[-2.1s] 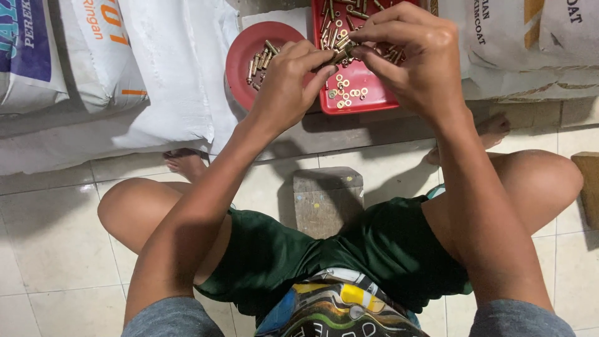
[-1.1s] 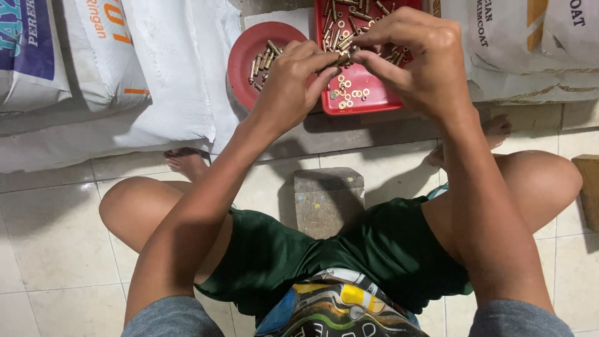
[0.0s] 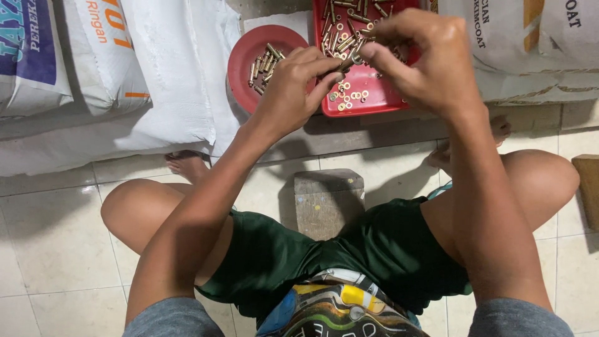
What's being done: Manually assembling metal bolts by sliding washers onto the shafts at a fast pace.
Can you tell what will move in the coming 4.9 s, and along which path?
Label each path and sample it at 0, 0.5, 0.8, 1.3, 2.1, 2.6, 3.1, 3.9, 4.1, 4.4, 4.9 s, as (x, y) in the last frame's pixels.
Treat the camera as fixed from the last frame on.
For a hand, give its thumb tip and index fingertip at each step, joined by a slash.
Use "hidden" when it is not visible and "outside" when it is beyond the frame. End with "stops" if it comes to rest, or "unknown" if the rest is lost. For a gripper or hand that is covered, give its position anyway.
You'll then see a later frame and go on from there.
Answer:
brass sleeve anchor bolt: (347, 63) (340, 61) (342, 61) (343, 74) (344, 51) (343, 57) (342, 43) (341, 48) (345, 51) (346, 53) (351, 53)
small brass washer: (357, 56) (346, 57) (349, 52) (352, 68) (352, 45) (354, 42) (356, 38) (358, 42) (360, 46) stops
left hand: (339, 76)/(343, 60) (338, 72)/(341, 62) (339, 73)/(343, 60) (338, 85)/(343, 72) (335, 68)/(342, 53) (333, 70)/(339, 55) (333, 56)/(331, 39) (335, 60)/(336, 44) (335, 62)/(336, 44) (338, 65)/(339, 47) (339, 67)/(340, 50)
right hand: (359, 49)/(365, 38) (349, 53)/(349, 40) (372, 31)/(375, 30) (404, 91)/(401, 93) (366, 43)/(361, 28) (361, 46)/(354, 37) (362, 34)/(361, 21) (359, 41)/(365, 29) (358, 46)/(371, 34) (364, 37)/(374, 41) (374, 42)/(375, 36)

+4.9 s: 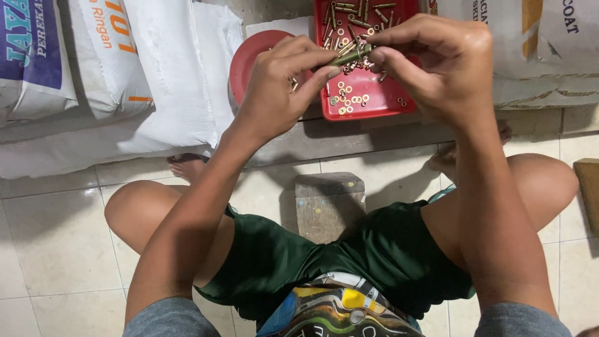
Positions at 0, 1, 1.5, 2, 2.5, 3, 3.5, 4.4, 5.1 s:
brass sleeve anchor bolt: (349, 57) (344, 61) (339, 41) (355, 52) (350, 52) (345, 51) (344, 49) (337, 45) (324, 51)
small brass washer: (360, 52) (360, 58) (368, 55) (376, 51) (369, 50) (364, 50) (364, 49) (356, 42) hidden
small brass hex nut: (367, 50) (367, 57) (374, 54) (381, 50) (375, 49) (370, 49) (369, 48) (361, 40) hidden
left hand: (338, 71)/(338, 54) (338, 73)/(337, 54) (323, 49)/(331, 29) (332, 56)/(341, 46) (328, 56)/(337, 47) (325, 54)/(333, 45) (327, 55)/(330, 39) (321, 51)/(324, 40) (310, 54)/(311, 41)
right hand: (371, 47)/(373, 41) (359, 68)/(354, 46) (363, 49)/(346, 37) (397, 30)/(372, 45) (380, 46)/(376, 34) (368, 57)/(371, 40) (365, 58)/(369, 38) (359, 48)/(362, 45) (344, 53)/(344, 44)

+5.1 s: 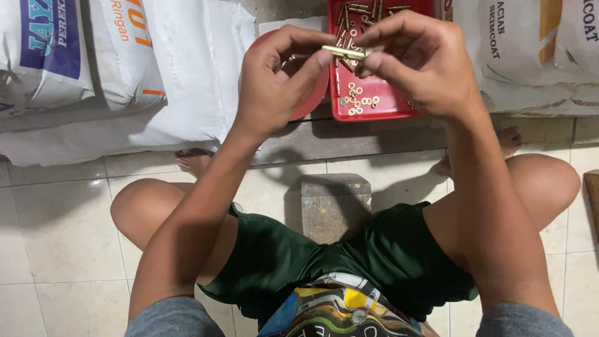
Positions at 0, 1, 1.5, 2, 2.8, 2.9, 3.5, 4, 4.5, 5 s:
brass sleeve anchor bolt: (343, 52) (291, 54) hidden hidden hidden hidden hidden hidden hidden hidden
brass sleeve anchor bolt: hidden hidden hidden hidden hidden hidden hidden (365, 32) (348, 36) (365, 43)
left hand: (330, 55)/(331, 42) (281, 56)/(279, 46) (270, 60)/(258, 26) (345, 99)/(344, 91) (357, 75)/(357, 63) (356, 75)/(356, 64) (358, 68)/(360, 67) (351, 30)/(357, 28) (348, 37)/(357, 33) (368, 46)/(369, 54)
right hand: (363, 55)/(363, 45) (304, 59)/(306, 64) (308, 44)/(308, 20) (363, 97)/(371, 84) (377, 78)/(369, 59) (376, 78)/(369, 58) (375, 70)/(375, 53) (384, 32)/(379, 28) (372, 51)/(365, 41) (369, 64)/(376, 58)

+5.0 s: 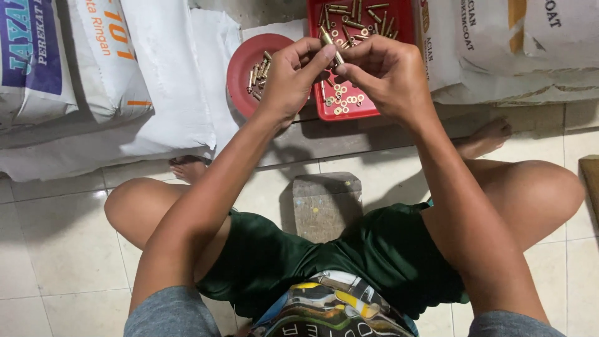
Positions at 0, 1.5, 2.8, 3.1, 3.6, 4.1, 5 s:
brass sleeve anchor bolt: (331, 46) (337, 51) (332, 41) (344, 33) (389, 23) (376, 23) (327, 54)
small brass washer: hidden hidden (320, 30) (335, 25) (349, 19) (366, 12) (315, 49)
left hand: (334, 49)/(337, 56) (303, 20)/(312, 7) (318, 43)/(325, 20) (331, 37)/(335, 14) (370, 76)/(372, 81) (353, 102)/(355, 106) (304, 51)/(297, 32)
right hand: (338, 67)/(344, 60) (346, 68)/(349, 64) (343, 60)/(348, 55) (358, 49)/(357, 41) (396, 33)/(388, 27) (391, 42)/(383, 31) (346, 64)/(346, 56)

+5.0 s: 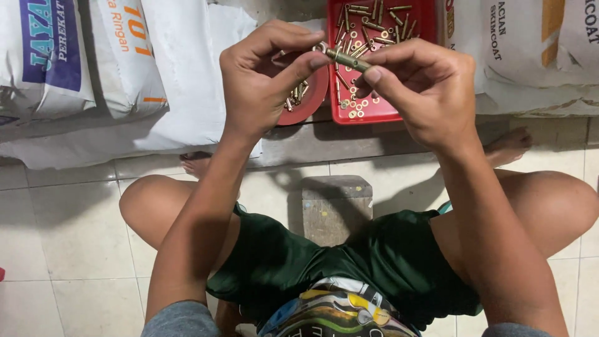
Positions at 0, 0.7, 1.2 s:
small brass hex nut: (320, 48) (330, 52) (332, 50)

